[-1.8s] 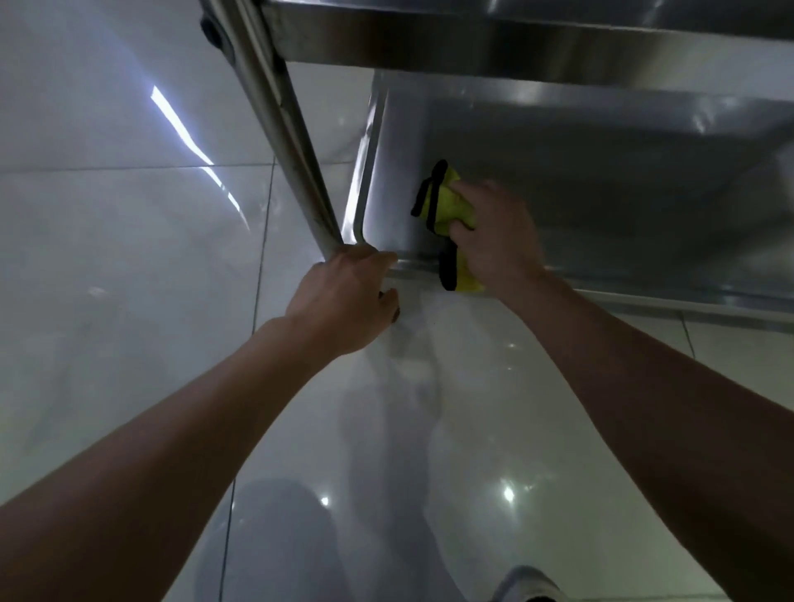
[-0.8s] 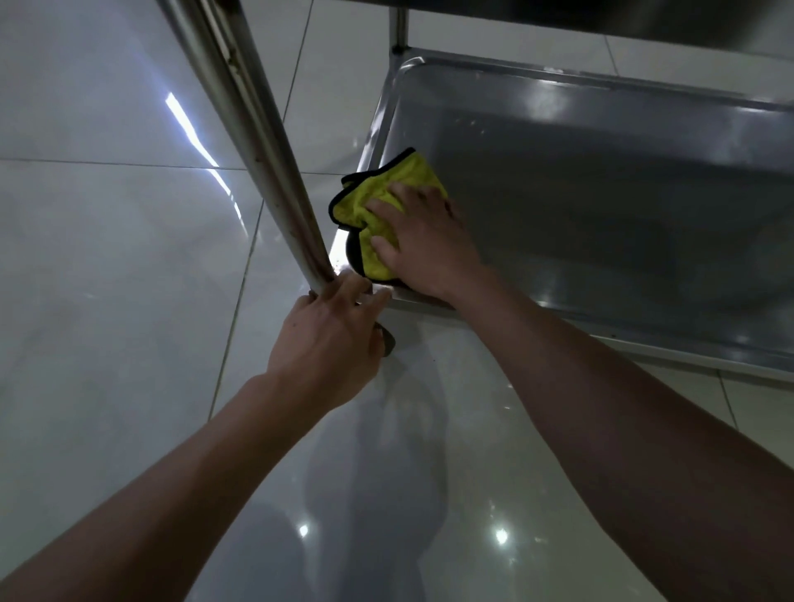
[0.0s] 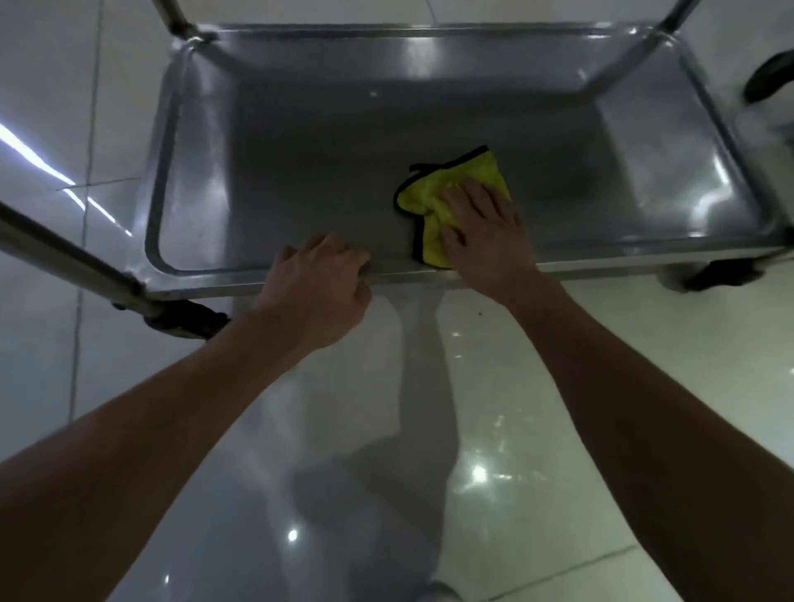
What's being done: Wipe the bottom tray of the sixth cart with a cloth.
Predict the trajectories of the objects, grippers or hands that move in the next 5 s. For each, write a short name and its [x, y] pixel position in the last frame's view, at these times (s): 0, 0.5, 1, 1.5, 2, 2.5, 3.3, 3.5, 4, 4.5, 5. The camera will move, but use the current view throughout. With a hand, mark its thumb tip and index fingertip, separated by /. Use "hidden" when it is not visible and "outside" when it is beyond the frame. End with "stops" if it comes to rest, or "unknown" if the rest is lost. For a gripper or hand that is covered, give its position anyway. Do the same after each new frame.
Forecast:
yellow cloth with black trim: [455, 206] [469, 206] [288, 196] [163, 204] [387, 170] [292, 153] [341, 132] [432, 137] [454, 219] [422, 237] [480, 225]
left hand: [361, 281]/[362, 263] [294, 279]/[285, 268] [208, 316]/[211, 281] [198, 329]/[194, 279] [252, 234]/[246, 206] [258, 253]/[246, 211] [261, 248]/[252, 222] [380, 269]/[374, 244] [396, 285]/[389, 253] [363, 295]/[370, 250] [396, 252]/[381, 251]
right hand: [451, 228]/[452, 191] [454, 230]/[461, 192] [273, 222]/[270, 183] [159, 231]/[145, 195] [374, 188]/[377, 151] [279, 173]/[271, 141] [332, 146]/[324, 118] [421, 151]/[418, 123] [447, 240]/[437, 210] [410, 257]/[407, 226] [477, 249]/[465, 218]

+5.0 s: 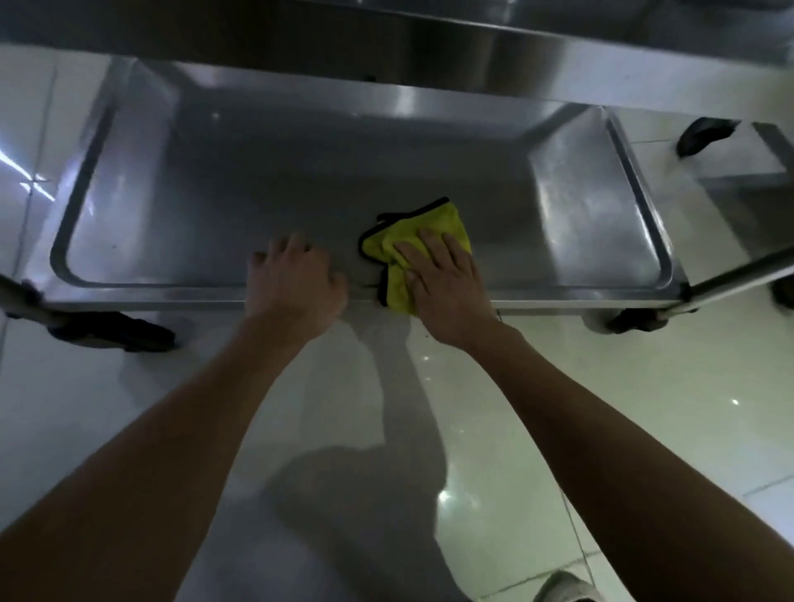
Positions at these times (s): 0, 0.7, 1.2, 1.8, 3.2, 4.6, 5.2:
yellow cloth with black trim: [417, 251] [660, 238] [562, 222] [435, 205] [458, 172] [655, 183] [615, 251]
left hand: [332, 272]/[322, 269] [532, 276]/[503, 271] [443, 253]/[430, 240] [406, 265]/[395, 256] [424, 261]/[413, 238] [589, 285]/[559, 241] [539, 295]/[529, 244]
right hand: [413, 273]/[404, 243] [654, 249]/[651, 223] [548, 237]/[547, 206] [432, 222]/[418, 194] [446, 188]/[437, 162] [641, 190]/[644, 167] [591, 263]/[596, 240]

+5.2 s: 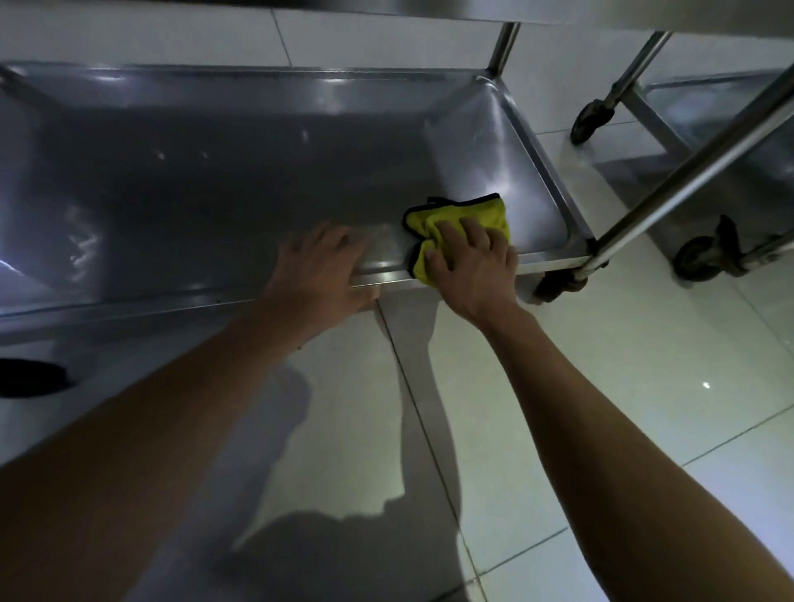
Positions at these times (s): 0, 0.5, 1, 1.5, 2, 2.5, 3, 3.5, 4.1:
yellow cloth with black trim: [458, 235] [223, 266] outside hidden hidden hidden hidden hidden hidden
left hand: [378, 291]/[363, 236] [159, 328]/[150, 282] outside unknown
right hand: [432, 250]/[441, 226] [203, 303]/[210, 265] outside unknown

